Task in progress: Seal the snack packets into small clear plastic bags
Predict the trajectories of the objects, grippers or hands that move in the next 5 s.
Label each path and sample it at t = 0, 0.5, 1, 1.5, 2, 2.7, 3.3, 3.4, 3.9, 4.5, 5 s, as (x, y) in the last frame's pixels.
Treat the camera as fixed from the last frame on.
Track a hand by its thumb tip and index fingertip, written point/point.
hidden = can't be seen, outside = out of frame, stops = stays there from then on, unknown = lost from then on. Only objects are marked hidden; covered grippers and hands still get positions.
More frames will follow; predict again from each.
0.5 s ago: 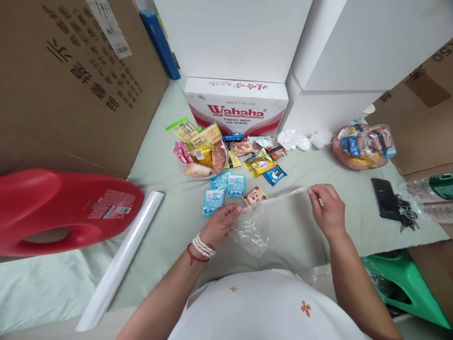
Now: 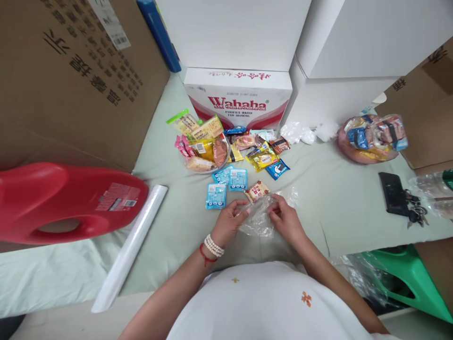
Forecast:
clear plastic film: (260, 215) (256, 207) (256, 202) (255, 204) (256, 205) (256, 211) (257, 211) (259, 208) (261, 207) (262, 211) (266, 206)
left hand: (252, 208)/(249, 206) (242, 206)/(241, 211) (252, 209)/(254, 210) (249, 207)/(252, 208) (250, 208)/(255, 211) (252, 211)/(255, 220) (254, 214)/(257, 220) (257, 215)/(259, 222) (255, 214)/(260, 221) (244, 210)/(249, 216) (245, 221)/(249, 225)
right hand: (267, 211)/(269, 198) (278, 201)/(271, 202) (251, 219)/(255, 217) (259, 213)/(261, 216) (259, 212)/(260, 216) (257, 214)/(258, 217) (261, 212)/(260, 214) (258, 213)/(258, 213) (257, 220)/(259, 220) (285, 208)/(286, 213) (283, 194)/(280, 197)

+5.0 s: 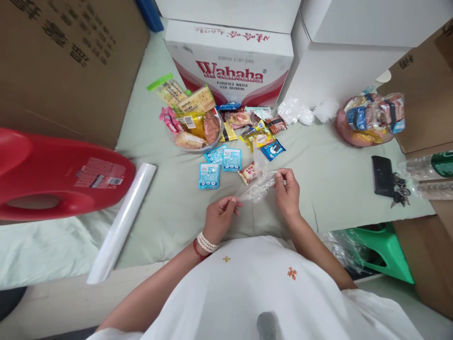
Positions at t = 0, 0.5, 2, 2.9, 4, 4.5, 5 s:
clear plastic film: (258, 185) (258, 191) (248, 202) (264, 199) (260, 201) (268, 203) (270, 203)
left hand: (237, 200)/(242, 204) (255, 183)/(251, 189) (220, 183)/(230, 183) (242, 210)/(243, 185) (225, 194)/(238, 177) (239, 220)/(238, 185) (240, 223)/(241, 189)
right hand: (276, 173)/(273, 177) (277, 186)/(274, 191) (272, 188)/(274, 190) (296, 186)/(301, 181) (303, 214)/(295, 206) (298, 218)/(290, 209) (282, 155)/(269, 146)

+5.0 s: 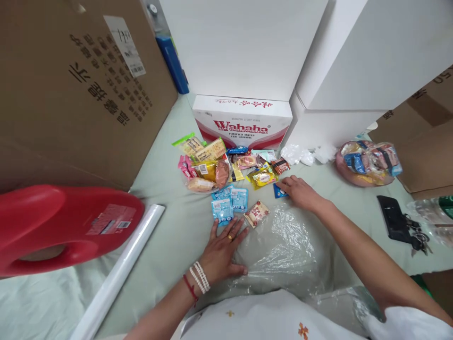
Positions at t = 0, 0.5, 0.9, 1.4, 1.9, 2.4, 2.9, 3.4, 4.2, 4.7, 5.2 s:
clear plastic film: (280, 247) (275, 250) (263, 250) (266, 252) (269, 253) (267, 260) (267, 265) (264, 266) (267, 248) (266, 242) (282, 243)
dark blue snack packet: (280, 191) (262, 170) (236, 166) (243, 169) (249, 182) (269, 241) (268, 244) (267, 254) (272, 251) stops
pale yellow packet with black stripe: (237, 174) (237, 174) (237, 174) (237, 174) (242, 181) (261, 241) (260, 243) (260, 254) (260, 250) (260, 250) hidden
bright yellow snack packet: (263, 177) (263, 177) (263, 177) (263, 177) (277, 179) (280, 194) stops
left hand: (246, 272)/(249, 230) (246, 270)/(249, 231) (248, 268)/(249, 230) (247, 266)/(249, 231) (247, 264)/(249, 227) (245, 261)/(243, 223) (244, 267)/(242, 232) (226, 266)/(237, 243) (238, 256)/(236, 256) (208, 237)/(207, 225) (254, 248)/(268, 245)
right hand: (289, 194)/(275, 185) (262, 177)/(260, 170) (230, 179)/(234, 166) (241, 175)/(248, 163) (257, 188)/(250, 173) (279, 247)/(263, 230) (270, 251)/(262, 232) (273, 265)/(264, 240) (303, 257)/(292, 256) (287, 219)/(281, 212) (273, 219)/(271, 220)

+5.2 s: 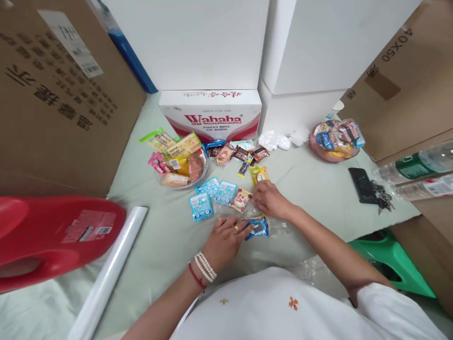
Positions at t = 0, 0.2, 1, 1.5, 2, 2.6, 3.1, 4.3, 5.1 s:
clear plastic film: (265, 222) (261, 223) (244, 230) (268, 231) (251, 223) (258, 223) (350, 109) hidden (309, 129)
dark blue snack packet: (258, 227) (258, 227) (249, 230) (263, 231) (252, 226) (258, 227) (349, 113) hidden hidden
pale yellow packet with black stripe: hidden hidden hidden hidden hidden (255, 223) (351, 106) hidden hidden
left hand: (240, 230)/(253, 226) (244, 233)/(256, 227) (233, 228)/(229, 236) (259, 244)/(266, 227) (253, 242)/(262, 229) (249, 233)/(258, 231) (223, 233)/(227, 235) (223, 235)/(228, 233) (218, 241)/(223, 238)
right hand: (255, 202)/(255, 203) (257, 213)/(257, 214) (257, 238)/(251, 244) (280, 224)/(280, 214) (257, 217)/(255, 221) (256, 241)/(251, 220) (365, 100)/(359, 99) (321, 129)/(325, 128) (285, 136)/(281, 134)

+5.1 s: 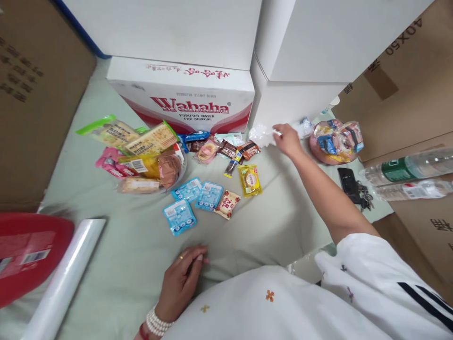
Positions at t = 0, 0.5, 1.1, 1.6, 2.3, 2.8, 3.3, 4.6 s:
clear plastic film: (304, 127) (302, 127) (332, 112) (322, 125) (320, 125) (323, 126) (323, 127) hidden
right hand: (278, 133)/(273, 130) (302, 130)/(309, 122) (337, 114)/(335, 106) (326, 124)/(321, 125) (322, 121)/(319, 119) (329, 130)/(328, 125) (317, 123)/(328, 123) (327, 135)/(329, 128)

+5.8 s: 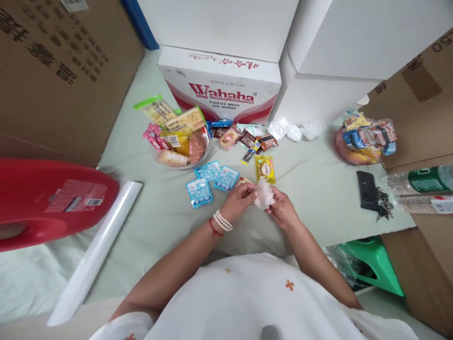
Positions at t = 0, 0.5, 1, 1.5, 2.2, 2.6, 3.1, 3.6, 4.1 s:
clear plastic film: (265, 195) (273, 191) (293, 199) (287, 200) (273, 206) (267, 199) (269, 195) (257, 212) (258, 222)
small crumpled plastic wad: hidden (232, 193) (262, 160) stops
left hand: (259, 192)/(254, 189) (230, 194)/(227, 191) (279, 180)/(275, 174) (280, 204)/(273, 202) (260, 192)/(253, 195) (255, 190)/(247, 192) (239, 209)/(239, 209) (260, 236)/(263, 220) (258, 209)/(253, 213)
right hand: (263, 195)/(265, 193) (285, 191)/(287, 192) (299, 199)/(298, 196) (292, 196)/(289, 195) (284, 215)/(278, 202) (282, 205)/(278, 186) (299, 194)/(295, 188) (262, 204)/(264, 204) (270, 210)/(264, 210)

